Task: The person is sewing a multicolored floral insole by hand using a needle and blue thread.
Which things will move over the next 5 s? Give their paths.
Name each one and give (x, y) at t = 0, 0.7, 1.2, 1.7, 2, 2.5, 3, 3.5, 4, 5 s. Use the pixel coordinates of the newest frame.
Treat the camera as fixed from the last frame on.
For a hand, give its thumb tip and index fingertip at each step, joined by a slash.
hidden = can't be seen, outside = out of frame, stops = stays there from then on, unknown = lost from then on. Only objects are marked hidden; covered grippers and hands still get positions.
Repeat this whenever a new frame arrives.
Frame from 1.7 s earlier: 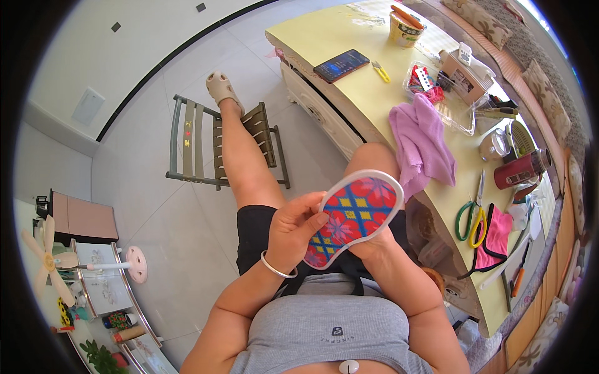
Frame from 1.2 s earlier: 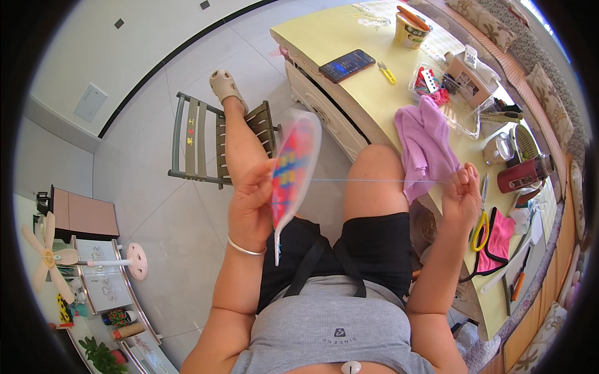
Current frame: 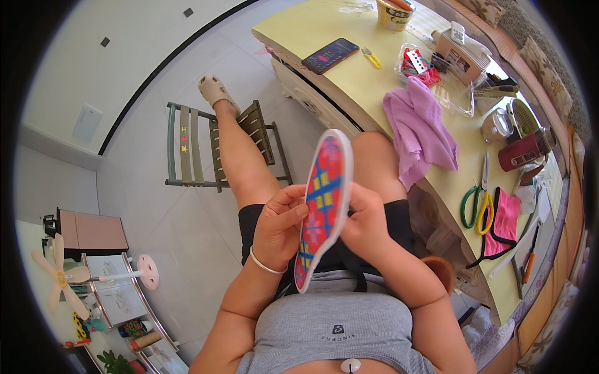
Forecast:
multicolored floral insole: (323, 208) (329, 189) (307, 187) (320, 187) (321, 187) (322, 185) (321, 188) (320, 183) (320, 194) (252, 182)
needle with blue thread: hidden (313, 202) (409, 180) (312, 196) (311, 197) (313, 198) (316, 199) (320, 199) (357, 188) (421, 168)
left hand: (304, 208)/(307, 185) (314, 206)/(308, 191) (292, 193)/(286, 179) (306, 203)/(300, 188) (306, 204)/(301, 190) (308, 205)/(301, 192) (313, 204)/(308, 194) (311, 204)/(306, 193) (296, 198)/(291, 175) (248, 176)/(274, 165)
right hand: (324, 202)/(321, 194) (328, 207)/(324, 199) (427, 171)/(429, 156) (323, 204)/(322, 196) (323, 204)/(321, 197) (323, 206)/(323, 200) (323, 207)/(333, 213) (323, 205)/(326, 204) (338, 188)/(333, 187) (434, 151)/(432, 142)

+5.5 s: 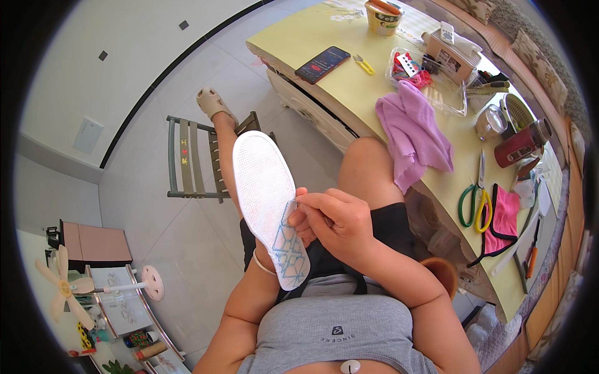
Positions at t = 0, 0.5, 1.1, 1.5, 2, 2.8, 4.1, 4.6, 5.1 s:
multicolored floral insole: (271, 206) (272, 206) (285, 209) (321, 213) (321, 202) (305, 190) (321, 193) (319, 193) (338, 217)
needle with blue thread: (295, 200) (296, 201) (303, 206) hidden hidden (473, 162) (314, 204) (318, 205) (329, 200)
left hand: (268, 195)/(303, 189) (269, 195)/(305, 190) (287, 210)/(311, 192) (301, 213)/(306, 197) (305, 209)/(301, 194) (294, 198)/(290, 188) (310, 213)/(302, 211) (310, 210)/(302, 209) (308, 214)/(308, 206)
right hand: (308, 206)/(304, 199) (308, 206)/(305, 201) (317, 206)/(310, 208) (319, 211)/(316, 204) (359, 178)/(359, 170) (494, 155)/(490, 149) (323, 211)/(322, 208) (322, 211)/(324, 209) (348, 193)/(339, 185)

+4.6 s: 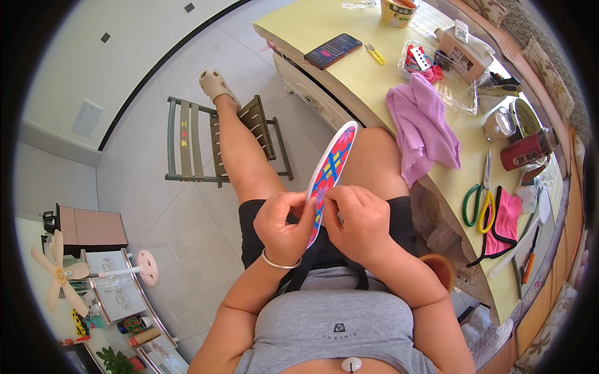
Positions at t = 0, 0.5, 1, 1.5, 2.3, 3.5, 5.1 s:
multicolored floral insole: (326, 181) (345, 208) (353, 218) (262, 194) (261, 201) (332, 196) (329, 186)
needle with blue thread: (325, 194) (336, 189) (346, 184) (401, 174) (297, 194) hidden (320, 192)
left hand: (315, 199)/(307, 198) (314, 203)/(313, 195) (321, 210)/(320, 203) (272, 180)/(288, 192) (282, 189)/(293, 204) (309, 196)/(308, 194) (309, 198)/(303, 199)
right hand: (328, 200)/(331, 199) (356, 184)/(347, 174) (359, 172)/(356, 175) (412, 156)/(407, 149) (310, 199)/(306, 194) (366, 169)/(367, 157) (330, 200)/(329, 193)

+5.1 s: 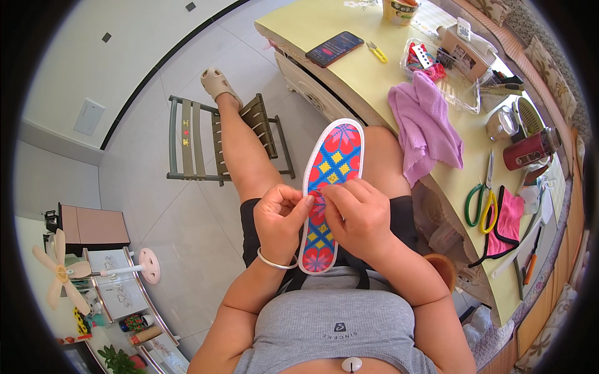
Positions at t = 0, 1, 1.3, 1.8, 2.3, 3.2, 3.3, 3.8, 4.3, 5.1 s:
multicolored floral insole: (329, 185) (344, 206) (343, 212) (268, 196) (264, 203) (338, 203) (340, 202) (329, 187) (319, 187) (324, 185)
needle with blue thread: (320, 191) hidden hidden (362, 166) (301, 195) (309, 193) (310, 193) (314, 192) (484, 158) (316, 191)
left hand: (309, 197)/(303, 199) (311, 202)/(313, 194) (312, 203)/(315, 196) (276, 181)/(296, 196) (279, 194)/(295, 203) (309, 199)/(311, 195) (311, 201)/(311, 197) (313, 197)/(309, 199) (300, 188)/(296, 193) (304, 198)/(299, 201)
right hand: (330, 200)/(329, 192) (344, 185)/(332, 178) (355, 170)/(351, 170) (373, 171)/(371, 163) (315, 201)/(309, 195) (335, 197)/(333, 185) (335, 196)/(333, 181) (330, 194)/(327, 190) (513, 156)/(513, 144) (327, 198)/(326, 190)

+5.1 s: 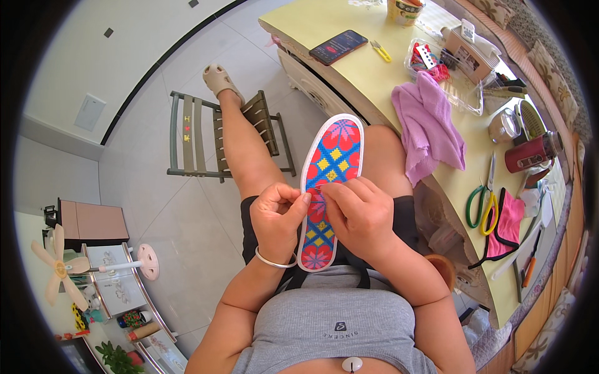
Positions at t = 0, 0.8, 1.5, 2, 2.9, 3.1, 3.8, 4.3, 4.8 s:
multicolored floral insole: (327, 183) (329, 182) (344, 202) (328, 197) (256, 199) (256, 200) (319, 197) (347, 207) (280, 199)
needle with blue thread: (319, 189) (326, 192) (356, 187) (374, 184) (296, 191) (295, 191) hidden hidden (312, 198)
left hand: (306, 196)/(301, 199) (312, 196)/(305, 199) (315, 197)/(317, 189) (303, 189)/(306, 183) (284, 183)/(288, 201) (284, 183)/(288, 203) (300, 193)/(307, 195) (319, 202)/(317, 199) (290, 183)/(307, 204)
right hand: (330, 196)/(329, 189) (332, 197)/(338, 199) (353, 181)/(337, 178) (403, 152)/(395, 151) (314, 196)/(310, 193) (312, 197)/(309, 192) (329, 191)/(325, 185) (344, 195)/(340, 179) (320, 203)/(320, 202)

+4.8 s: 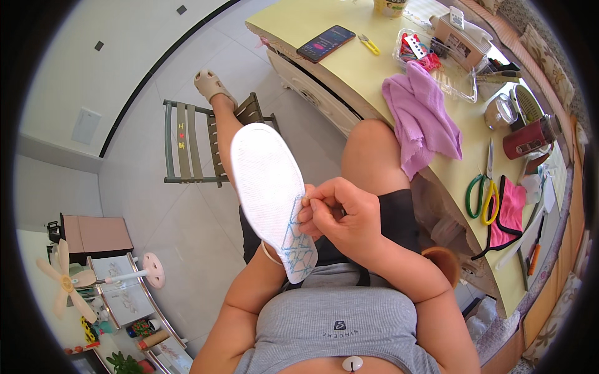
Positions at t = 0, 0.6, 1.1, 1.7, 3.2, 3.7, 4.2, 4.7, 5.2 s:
multicolored floral insole: (272, 201) (263, 203) (339, 210) (327, 193) (323, 180) (324, 176) (344, 206) (343, 207) (259, 201)
needle with blue thread: (303, 198) (300, 204) (314, 195) (328, 186) (311, 192) (312, 192) (321, 185) (330, 178) (339, 171)
left hand: (281, 185)/(300, 204) (269, 184)/(295, 208) (311, 201)/(310, 196) (311, 195)/(305, 196) (307, 198)/(299, 199) (311, 196)/(304, 196) (309, 199)/(310, 194) (310, 201)/(312, 197) (279, 187)/(291, 200)
right hand: (313, 203)/(312, 203) (310, 207)/(310, 207) (339, 195)/(332, 179) (341, 187)/(340, 183) (321, 204)/(321, 197) (318, 198)/(322, 196) (347, 182)/(333, 180) (366, 159)/(363, 159) (349, 181)/(348, 174)

